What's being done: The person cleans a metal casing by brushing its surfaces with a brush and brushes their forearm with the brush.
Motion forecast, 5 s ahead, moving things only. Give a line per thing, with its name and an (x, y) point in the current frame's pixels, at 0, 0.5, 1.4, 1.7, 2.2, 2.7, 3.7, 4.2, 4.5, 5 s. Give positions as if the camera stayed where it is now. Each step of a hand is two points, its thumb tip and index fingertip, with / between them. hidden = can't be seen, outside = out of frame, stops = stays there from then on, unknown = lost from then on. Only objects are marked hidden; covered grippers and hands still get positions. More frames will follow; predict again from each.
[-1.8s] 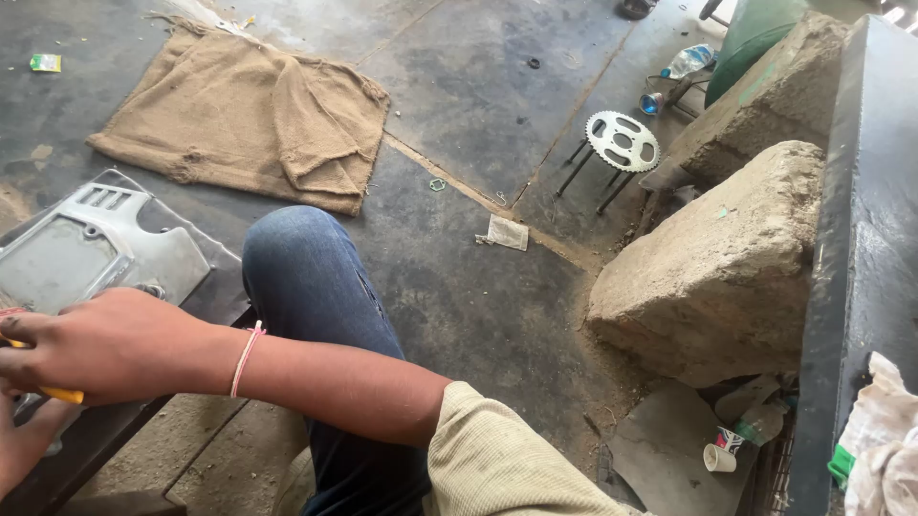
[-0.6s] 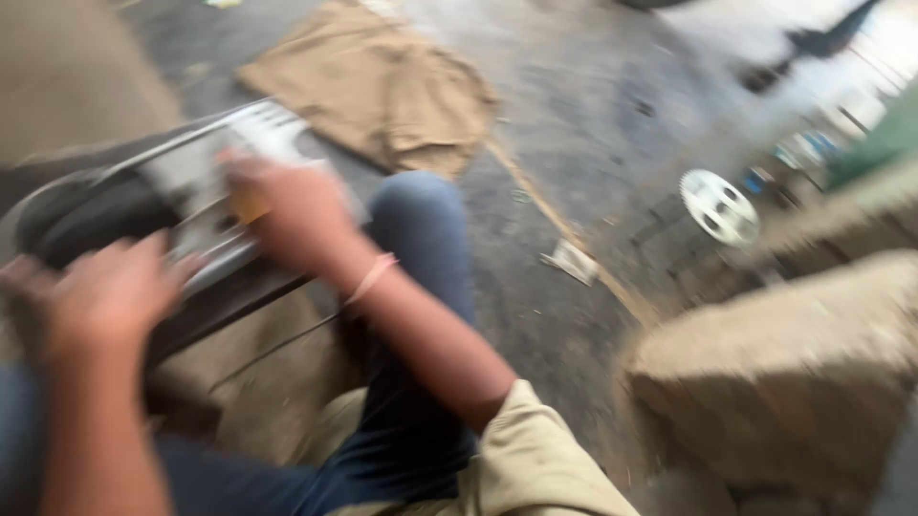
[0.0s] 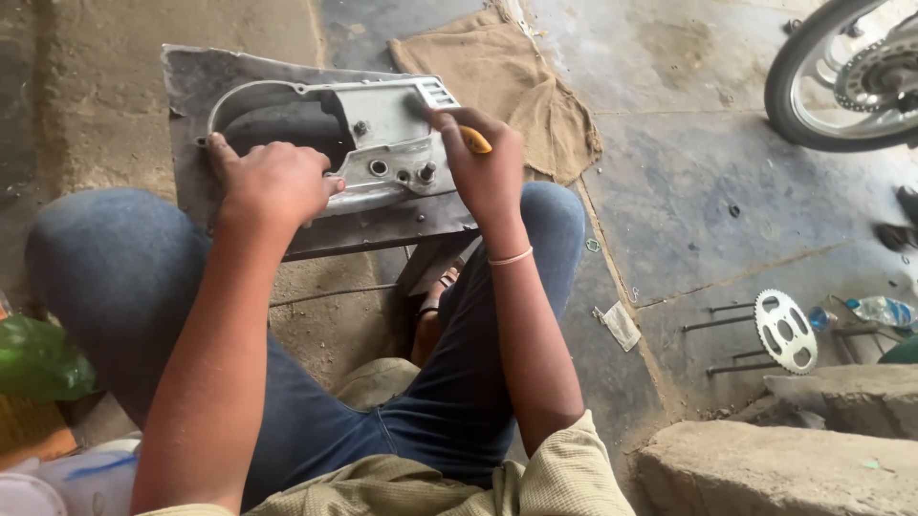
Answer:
yellow-handled brush: (452, 125) (441, 125) (426, 112) (392, 121) (441, 108) (423, 122) (442, 116) (439, 112) (421, 117) (425, 115)
left hand: (341, 180)/(319, 180) (338, 181)/(327, 179) (339, 179)/(328, 172) (337, 179)/(326, 175) (339, 178)/(328, 168) (340, 180)/(328, 171) (379, 169)/(341, 114) (384, 171)/(338, 112) (387, 171)/(329, 100) (391, 165)/(324, 88)
right hand: (438, 115)/(429, 110) (422, 119)/(418, 114) (416, 112)/(416, 105) (402, 112)/(400, 111) (427, 102)/(432, 104) (415, 110)/(413, 112) (435, 106)/(436, 111) (435, 107)/(430, 104) (421, 111)/(417, 112) (422, 109)/(419, 111)

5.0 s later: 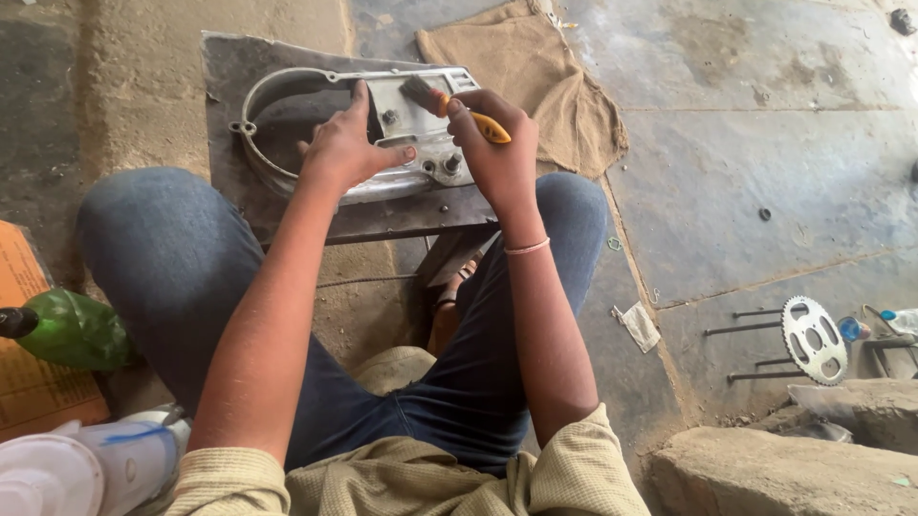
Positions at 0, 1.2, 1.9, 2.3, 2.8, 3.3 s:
yellow-handled brush: (455, 109) (457, 112) (461, 114) (465, 112) (477, 109) (475, 109)
left hand: (417, 158)/(356, 80) (424, 163)/(364, 87) (421, 154)/(370, 96) (417, 154)/(370, 94) (391, 125)/(381, 93) (391, 115)/(400, 108)
right hand: (453, 102)/(450, 104) (451, 104)/(450, 105) (455, 107)/(454, 106) (459, 102)/(459, 102) (471, 98)/(469, 99) (470, 96)/(469, 98)

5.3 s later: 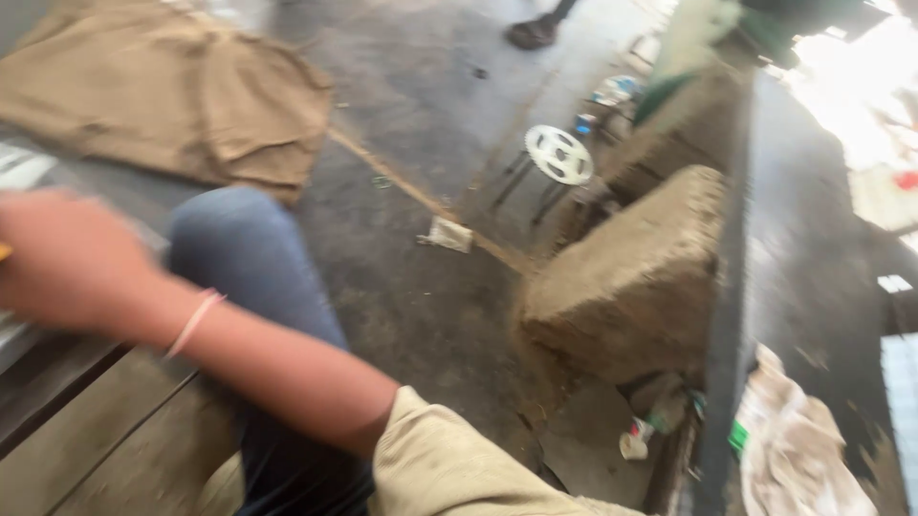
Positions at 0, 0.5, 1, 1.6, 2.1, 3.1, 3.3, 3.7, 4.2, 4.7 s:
yellow-handled brush: (4, 249) outside outside (8, 236) (13, 234) (5, 229) (2, 230) outside stops
right hand: (0, 272)/(14, 249) (74, 278)/(95, 263) outside outside outside outside outside outside stops

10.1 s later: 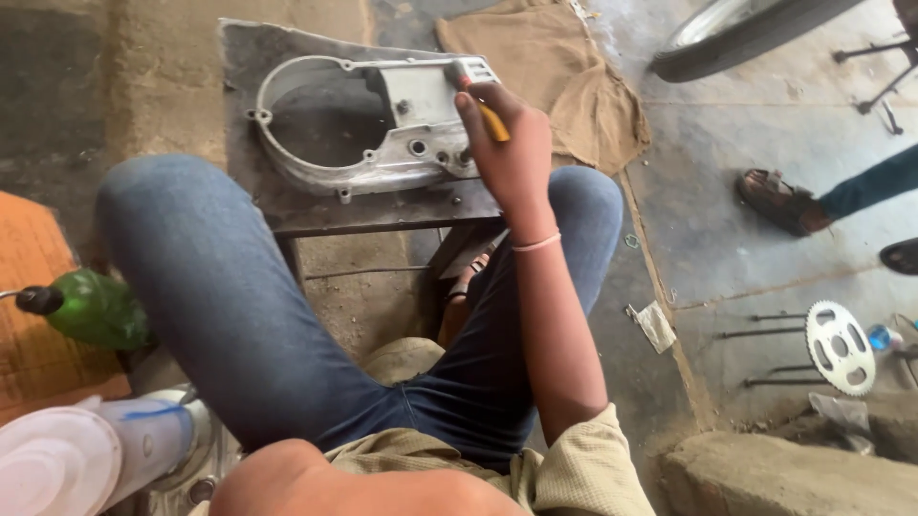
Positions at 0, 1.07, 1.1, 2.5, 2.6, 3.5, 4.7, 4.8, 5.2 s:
yellow-handled brush: (480, 105) (454, 109) (445, 109) (490, 93) (467, 97) (463, 99) (457, 92) (437, 101) (458, 92)
silver metal engine casing: (377, 126) (377, 126) (377, 126) (381, 119) (379, 121) (363, 115) stops
left hand: outside (369, 103)/(345, 97) (370, 116)/(347, 105) (382, 149)/(372, 151) (379, 151)/(370, 150) (337, 152)/(326, 152) (331, 145)/(318, 166) (329, 146)/(316, 164) (325, 145)/(315, 158)
right hand: (459, 94)/(465, 88) (457, 98)/(447, 103) (454, 100)/(449, 100) (478, 81)/(481, 79) (471, 85)/(463, 85) (448, 93)/(448, 86) (436, 93)/(434, 91) (434, 94)/(428, 92) (441, 93)/(437, 89)

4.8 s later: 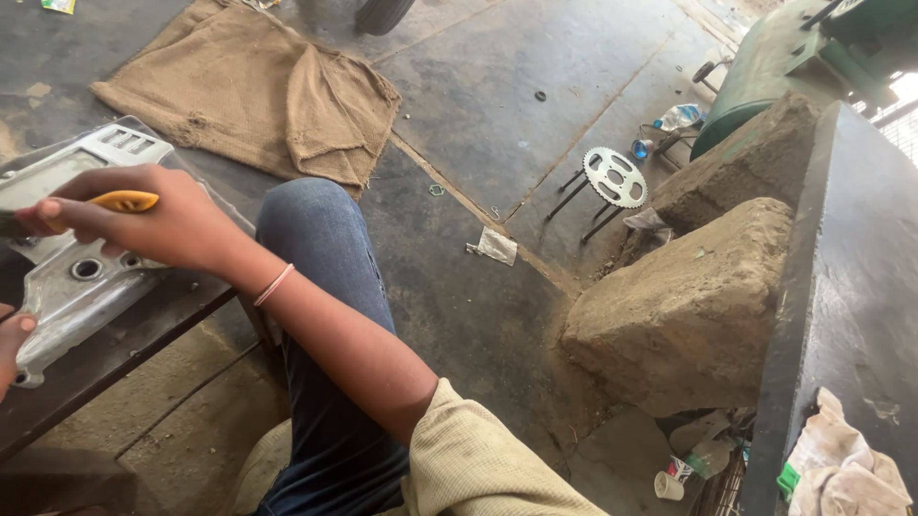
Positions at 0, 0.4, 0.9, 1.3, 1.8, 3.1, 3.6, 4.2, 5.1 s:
yellow-handled brush: (72, 209) (101, 181) (102, 182) (85, 205) (110, 172) (115, 187) (112, 185) stops
left hand: (44, 303)/(52, 327) (38, 305)/(44, 324) (39, 309)/(37, 325) (34, 309)/(31, 326) (32, 310)/(22, 313) (32, 327)/(13, 326) (32, 321)/(15, 319) (37, 318)/(19, 314) (36, 314)/(14, 310)
right hand: (52, 209)/(59, 204) (69, 199)/(77, 190) (73, 199)/(75, 191) (64, 200)/(67, 195) (71, 185)/(77, 179) (88, 196)/(97, 187) (85, 198)/(86, 181) (82, 201)/(85, 184) (84, 201)/(69, 127)

